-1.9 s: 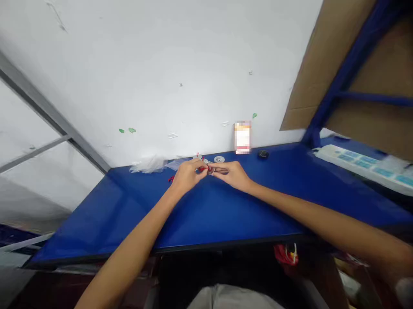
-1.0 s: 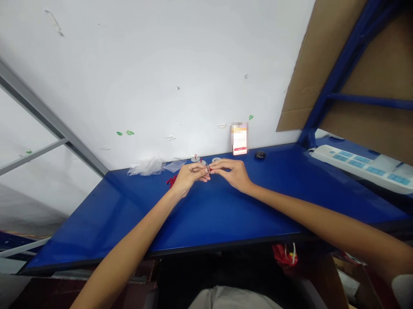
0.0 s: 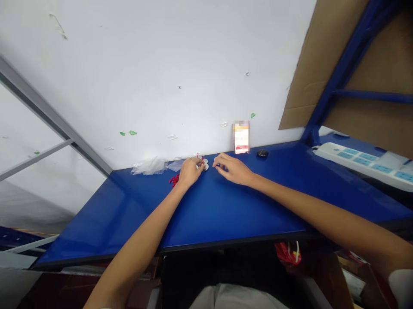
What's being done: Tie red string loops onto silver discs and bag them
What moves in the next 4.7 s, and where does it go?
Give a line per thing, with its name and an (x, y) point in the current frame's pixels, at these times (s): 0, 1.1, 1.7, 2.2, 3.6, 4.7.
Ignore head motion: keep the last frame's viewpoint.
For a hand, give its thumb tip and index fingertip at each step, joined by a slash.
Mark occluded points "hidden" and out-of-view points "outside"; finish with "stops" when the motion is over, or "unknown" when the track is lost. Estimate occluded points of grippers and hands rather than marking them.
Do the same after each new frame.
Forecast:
silver disc: (218, 159) (218, 159) (218, 159) (218, 160) (212, 170) (211, 171)
red string loop: hidden hidden (178, 178) (181, 175) (204, 167) (209, 169)
left hand: (205, 166)/(205, 165) (188, 163)/(188, 167) (179, 179)/(178, 178) (181, 175)/(182, 176) (206, 165)/(202, 166) (209, 170)/(210, 170)
right hand: (218, 168)/(213, 168) (211, 182)/(205, 178) (219, 169)/(212, 160) (223, 163)/(218, 163) (213, 169)/(215, 169) (210, 173)/(211, 169)

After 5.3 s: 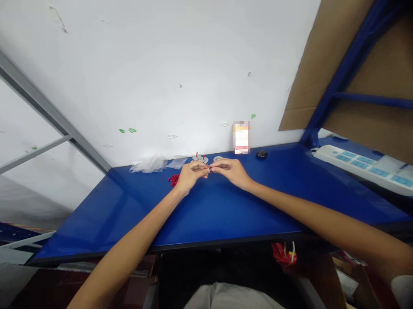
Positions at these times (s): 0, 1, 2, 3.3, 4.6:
silver disc: (208, 170) (196, 163) (189, 158) stops
red string loop: (210, 168) (198, 161) (187, 156) stops
silver disc: (218, 159) hidden (219, 160) (210, 162) (208, 170)
red string loop: hidden hidden hidden (182, 165) (206, 169)
left hand: (212, 170)/(208, 170) (200, 162)/(202, 163) (184, 160)/(185, 162) (184, 166)/(185, 166) (203, 172)/(206, 172)
right hand: (212, 170)/(210, 167) (215, 168)/(212, 165) (224, 162)/(220, 161) (215, 164)/(213, 162) (208, 173)/(206, 168)

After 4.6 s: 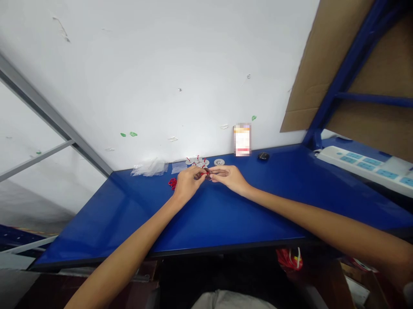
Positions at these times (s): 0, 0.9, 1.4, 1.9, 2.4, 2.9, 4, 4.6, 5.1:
silver disc: (209, 173) (210, 174) (208, 176) (184, 165) stops
red string loop: (207, 172) (211, 172) (211, 175) (186, 162) (185, 165) (186, 165) (186, 165) hidden hidden
silver disc: (219, 161) (219, 161) (219, 161) (219, 161) (219, 161) (219, 161) (219, 161) (220, 162) (208, 173)
red string loop: hidden hidden hidden hidden hidden hidden (182, 171) (191, 168) (205, 170)
left hand: (205, 175)/(207, 175) (211, 177)/(213, 174) (215, 178)/(213, 177) (186, 164)/(188, 164) (182, 169)/(182, 168) (179, 168)/(181, 169) (182, 172)/(185, 174) (196, 171)/(195, 171) (206, 173)/(206, 170)
right hand: (209, 177)/(207, 171) (215, 170)/(214, 173) (215, 173)/(213, 176) (217, 172)/(212, 170) (220, 171)/(214, 172) (221, 171)/(216, 173) (223, 166)/(218, 167) (224, 161)/(221, 160) (213, 176)/(208, 172)

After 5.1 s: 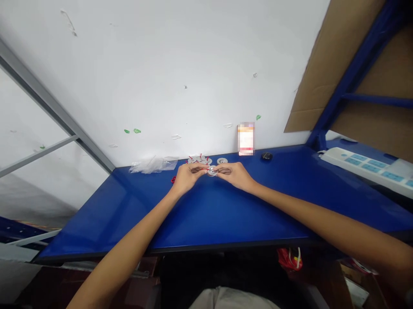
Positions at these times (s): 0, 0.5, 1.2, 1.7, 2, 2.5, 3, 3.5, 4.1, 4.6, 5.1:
silver disc: (212, 171) (212, 172) (208, 170) (208, 171) (209, 171) (209, 172) (213, 171) (216, 179) (190, 164) (193, 169) (194, 170)
red string loop: (208, 168) (210, 171) (209, 168) (208, 168) (209, 168) (211, 169) (213, 167) (214, 174) (190, 161) (192, 165) (194, 167)
left hand: (209, 171)/(209, 168) (209, 173)/(212, 174) (207, 173)/(210, 177) (208, 171)/(209, 178) (208, 171)/(209, 177) (213, 170)/(211, 176) (209, 167)/(211, 166) (216, 175)/(216, 177) (190, 163)/(191, 166) (192, 162)/(193, 164) (183, 165)/(183, 170)
right hand: (216, 174)/(212, 171) (212, 177)/(213, 164) (212, 176)/(207, 167) (212, 176)/(206, 168) (213, 175)/(206, 167) (213, 174)/(209, 170) (218, 170)/(216, 171) (216, 173)/(213, 176) (227, 162)/(225, 164) (225, 164)/(223, 165) (227, 161)/(221, 162)

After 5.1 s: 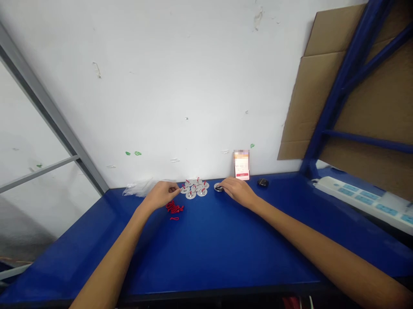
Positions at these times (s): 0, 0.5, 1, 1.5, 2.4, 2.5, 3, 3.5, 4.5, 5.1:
silver disc: (219, 186) (213, 193) (212, 199) (216, 200) (211, 198) (211, 197) (211, 198) (211, 198) (211, 201) (209, 206)
red string loop: hidden (179, 205) (182, 207) (180, 194) (211, 200) (210, 200) (210, 197) (210, 196) (210, 197) (212, 204)
left hand: (180, 189)/(180, 195) (177, 206)/(180, 207) (182, 211)/(182, 209) (181, 198)/(180, 195) (209, 201)/(212, 201) (209, 200)/(212, 201) (207, 198)/(208, 195) (208, 199)/(209, 198) (209, 197)/(210, 193) (215, 207)/(214, 206)
right hand: (224, 186)/(219, 187) (221, 192)/(218, 192) (214, 197)/(215, 196) (215, 198)/(219, 193) (211, 201)/(209, 195) (211, 202)/(209, 195) (212, 201)/(208, 193) (212, 201)/(208, 194) (216, 199)/(215, 199) (214, 202)/(213, 203)

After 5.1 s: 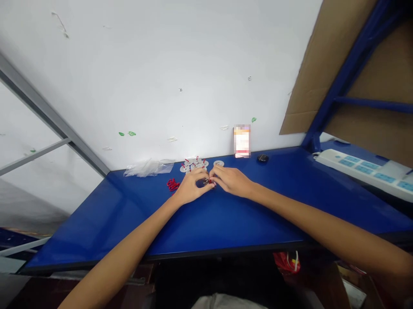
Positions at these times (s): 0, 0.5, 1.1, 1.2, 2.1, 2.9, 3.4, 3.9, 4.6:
silver disc: (208, 181) (191, 171) stops
red string loop: (211, 180) (191, 168) (191, 167) (192, 166) (191, 169) stops
left hand: (214, 183)/(213, 182) (192, 169)/(193, 169) (195, 169)/(194, 167) (194, 168)/(195, 168) (190, 174)/(191, 173) (193, 167)/(194, 167) (178, 175)/(177, 178) (175, 186)/(178, 184) (180, 187)/(183, 186)
right hand: (213, 178)/(211, 179) (215, 177)/(213, 179) (219, 174)/(216, 175) (219, 174)/(217, 175) (221, 174)/(218, 175) (221, 174)/(218, 176) (225, 166)/(220, 165) (224, 163)/(221, 165) (221, 165)/(219, 167)

